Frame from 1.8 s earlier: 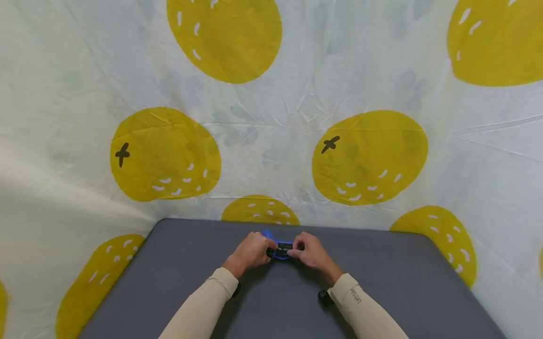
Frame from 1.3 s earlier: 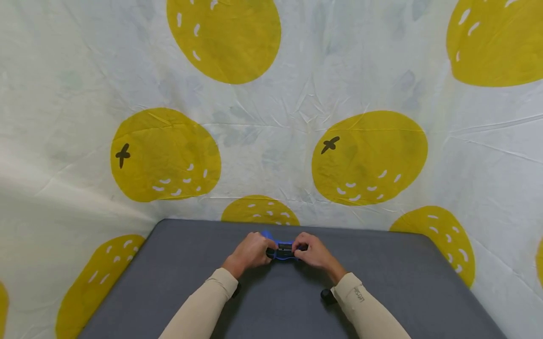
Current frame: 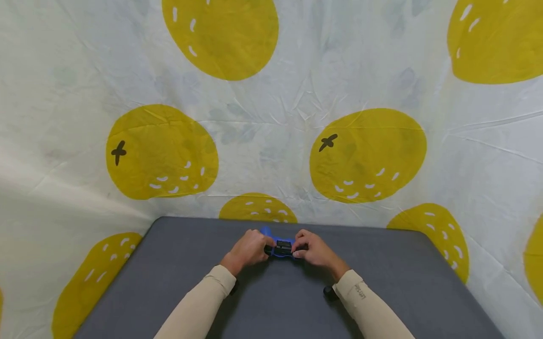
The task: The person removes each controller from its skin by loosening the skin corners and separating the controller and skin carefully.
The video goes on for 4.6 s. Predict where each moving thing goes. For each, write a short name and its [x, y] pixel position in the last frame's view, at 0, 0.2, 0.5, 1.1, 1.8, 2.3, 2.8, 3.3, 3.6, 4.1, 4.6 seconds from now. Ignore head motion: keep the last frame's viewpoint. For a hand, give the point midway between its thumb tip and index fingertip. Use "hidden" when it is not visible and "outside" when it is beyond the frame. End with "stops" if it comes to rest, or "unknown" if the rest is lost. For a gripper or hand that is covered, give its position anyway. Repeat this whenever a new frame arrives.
blue silicone controller skin: [281, 239] [281, 240] [281, 240] [282, 240] [295, 240] stops
right hand: [297, 255] [297, 253] [297, 251] [299, 245] [309, 247] [311, 249] [304, 253] [302, 256] [301, 256] [301, 252] [302, 250]

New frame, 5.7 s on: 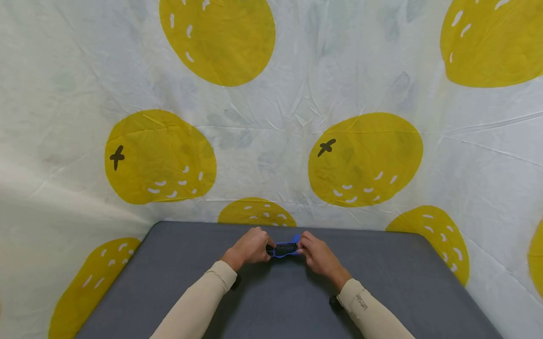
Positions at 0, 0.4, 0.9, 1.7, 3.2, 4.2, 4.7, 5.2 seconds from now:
blue silicone controller skin: [294, 241] [298, 241] [299, 243] [285, 261] stops
right hand: [304, 252] [309, 255] [312, 257] [295, 260] stops

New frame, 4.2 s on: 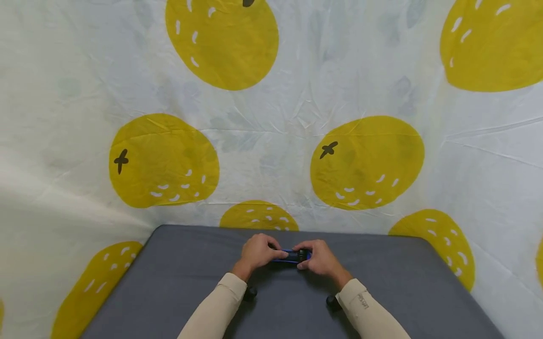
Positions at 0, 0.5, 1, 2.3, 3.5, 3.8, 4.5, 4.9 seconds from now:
left hand: [288, 255] [286, 254] [286, 259] [275, 257] [285, 259] [283, 260] [269, 258] [265, 262]

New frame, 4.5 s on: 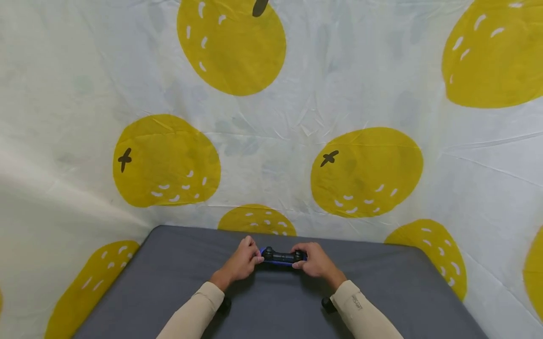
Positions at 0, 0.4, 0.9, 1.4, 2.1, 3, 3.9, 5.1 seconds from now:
black game controller: [284, 257] [283, 258] [283, 260] [283, 260] [285, 260] [285, 256] [284, 252] [286, 243]
blue silicone controller skin: [279, 264] [278, 264] [277, 267] [281, 268] [284, 267] [285, 264] [284, 260] [286, 250]
left hand: [267, 261] [263, 265] [263, 269] [273, 261] [278, 262] [279, 259] [276, 252] [277, 242]
right hand: [296, 262] [296, 263] [296, 264] [297, 263] [302, 262] [303, 261] [304, 255] [309, 245]

